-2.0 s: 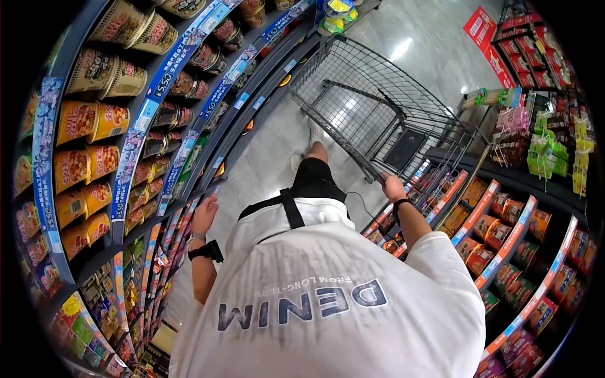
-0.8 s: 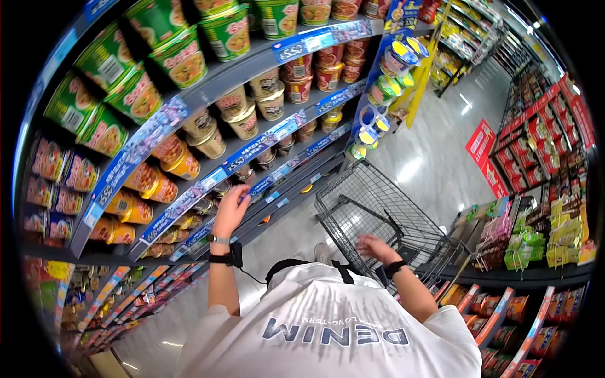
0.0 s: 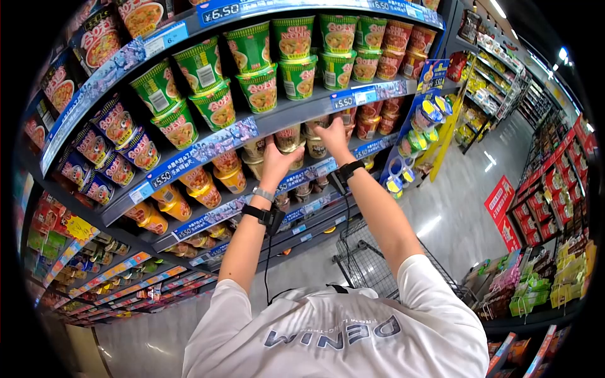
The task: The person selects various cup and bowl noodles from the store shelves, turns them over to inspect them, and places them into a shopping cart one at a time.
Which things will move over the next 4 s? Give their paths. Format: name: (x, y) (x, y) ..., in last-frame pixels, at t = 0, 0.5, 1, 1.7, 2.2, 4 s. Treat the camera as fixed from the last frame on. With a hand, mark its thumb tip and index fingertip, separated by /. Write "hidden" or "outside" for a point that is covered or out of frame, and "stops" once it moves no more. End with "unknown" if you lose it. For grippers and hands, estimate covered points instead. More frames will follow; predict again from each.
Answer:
cream noodle cup: (317, 128) (326, 126) (333, 166) (337, 198) (361, 226) (414, 280)
cream noodle cup: (287, 138) (292, 137) (300, 173) (299, 198) (324, 227) (366, 275)
left hand: (303, 144)/(278, 124) (307, 137)/(285, 126) (287, 162)/(300, 160) (276, 183)/(313, 187) (326, 223)/(324, 213) (362, 286)/(361, 265)
right hand: (308, 123)/(320, 112) (314, 125)/(334, 104) (346, 149)/(330, 149) (361, 181)/(329, 181) (361, 226)/(377, 205) (386, 267)/(376, 268)

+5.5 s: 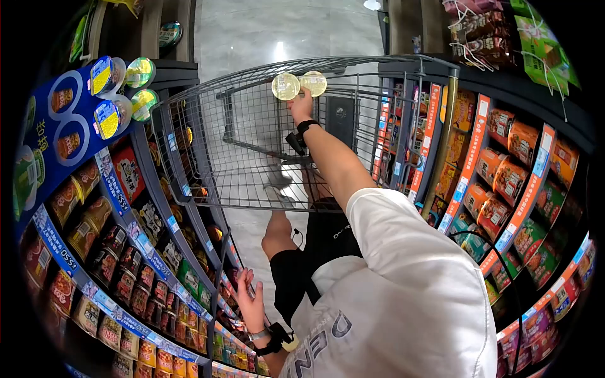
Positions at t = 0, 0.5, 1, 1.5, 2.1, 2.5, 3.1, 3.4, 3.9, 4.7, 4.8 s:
cream noodle cup: (85, 315) (85, 315) (85, 315) (85, 315) (84, 319) (94, 337) (252, 179) (309, 128) (325, 83) (331, 80) (331, 80)
cream noodle cup: (108, 332) (108, 332) (108, 332) (108, 332) (104, 333) (105, 335) (111, 335) (150, 295) (193, 277) (197, 230) (195, 226)
right hand: (296, 92)/(298, 84) (285, 91)/(289, 88) (264, 143)/(267, 137) (149, 249)/(142, 235) (97, 332)/(72, 319) (109, 347)/(83, 337) (255, 185)/(256, 174) (307, 132)/(316, 121) (307, 87)/(332, 83) (219, 189)/(210, 179) (208, 221)/(199, 200)

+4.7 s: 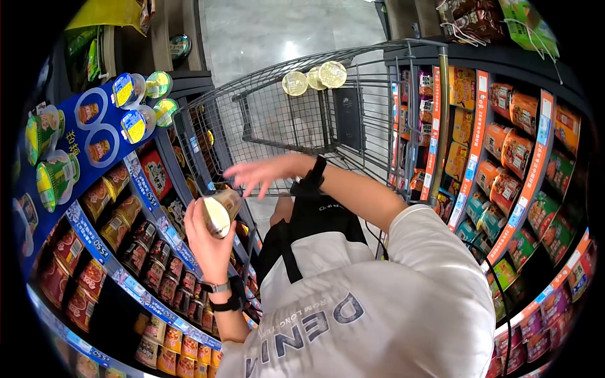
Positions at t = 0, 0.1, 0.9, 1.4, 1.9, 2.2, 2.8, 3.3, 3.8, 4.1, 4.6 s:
cream noodle cup: (220, 212) (218, 208) (349, 66) stops
left hand: (228, 222)/(199, 198) (230, 217)/(201, 191) (231, 231)/(207, 211) (231, 238)/(216, 221) (213, 256)/(200, 243) (201, 288)/(188, 282) (212, 321)/(203, 320) (216, 351)/(209, 353) (189, 360)/(188, 368) (184, 359)/(185, 365) (188, 357)/(187, 364)
right hand: (238, 174)/(231, 169) (229, 200)/(221, 187) (351, 69)/(353, 74) (356, 74)/(362, 76) (357, 84)/(341, 78) (301, 95)/(297, 94) (177, 268)/(165, 259) (181, 341)/(172, 339) (180, 361)/(163, 362) (178, 362)/(161, 360) (181, 366)/(162, 363)

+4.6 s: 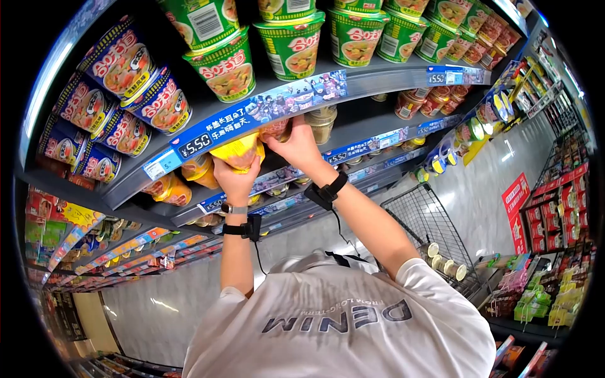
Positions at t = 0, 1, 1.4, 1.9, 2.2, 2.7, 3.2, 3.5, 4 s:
yellow noodle cup: (275, 128) hidden hidden (268, 156) (339, 185) (423, 253) (411, 260) (407, 257) (403, 252)
yellow noodle cup: (277, 138) (254, 135) (241, 142) (358, 199) (403, 222) (445, 246) (425, 271) (422, 268) (416, 265)
yellow noodle cup: (236, 151) (223, 240) (216, 240) (203, 222) (248, 190) (404, 207) (409, 225) (410, 226) (421, 225)
yellow noodle cup: (243, 165) (232, 214) (228, 218) (228, 215) (264, 207) (381, 231) (387, 250) (392, 251) (405, 248)
left hand: (258, 154)/(228, 140) (227, 226)/(212, 208) (239, 225)/(219, 209) (238, 227)/(224, 214) (279, 213)/(266, 199) (397, 244)/(401, 210) (401, 254)/(405, 228) (406, 253)/(406, 223) (422, 250)/(414, 216)
right hand: (265, 134)/(284, 101) (243, 136)/(250, 114) (238, 150)/(238, 121) (283, 173)/(287, 137) (349, 205)/(361, 176) (441, 249)/(435, 246) (424, 263)/(416, 270) (420, 261)/(412, 270) (410, 259)/(409, 264)

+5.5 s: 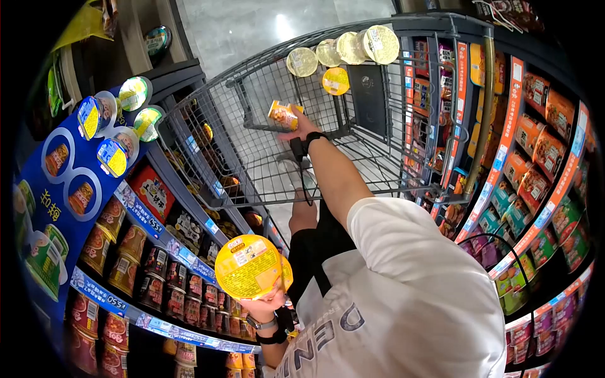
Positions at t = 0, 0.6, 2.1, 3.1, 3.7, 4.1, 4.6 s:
yellow noodle cup: (285, 115) (318, 72) (317, 59) stops
yellow noodle cup: (248, 267) (242, 266) (328, 148) (357, 79) (350, 76) (346, 79) (346, 79)
yellow noodle cup: (282, 274) (274, 275) (293, 181) (344, 60) (343, 47) stops
left hand: (279, 287)/(233, 265) (275, 288)/(231, 263) (305, 203)/(279, 157) (355, 79)/(340, 56) (344, 64)/(352, 46) (346, 65)/(360, 50) (345, 90)/(357, 68)
right hand: (290, 102)/(286, 109) (299, 83)/(332, 56) (321, 170)/(331, 113) (342, 89)/(374, 76) (346, 82)/(344, 81) (349, 87)/(347, 84) (343, 105)/(336, 104)

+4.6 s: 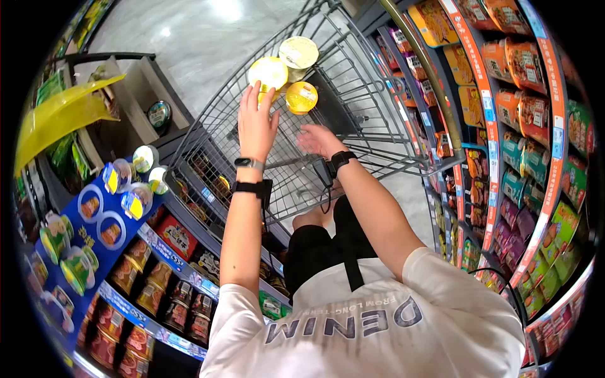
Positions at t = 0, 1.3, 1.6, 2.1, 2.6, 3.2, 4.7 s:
yellow noodle cup: hidden outside outside outside outside (279, 121) (300, 154)
left hand: (275, 108)/(272, 86) outside outside outside (240, 373)/outside (207, 319)/(181, 311) outside/(236, 377)
right hand: (301, 122)/(301, 124) outside outside outside outside (272, 131)/(285, 94) (212, 203)/(212, 198)

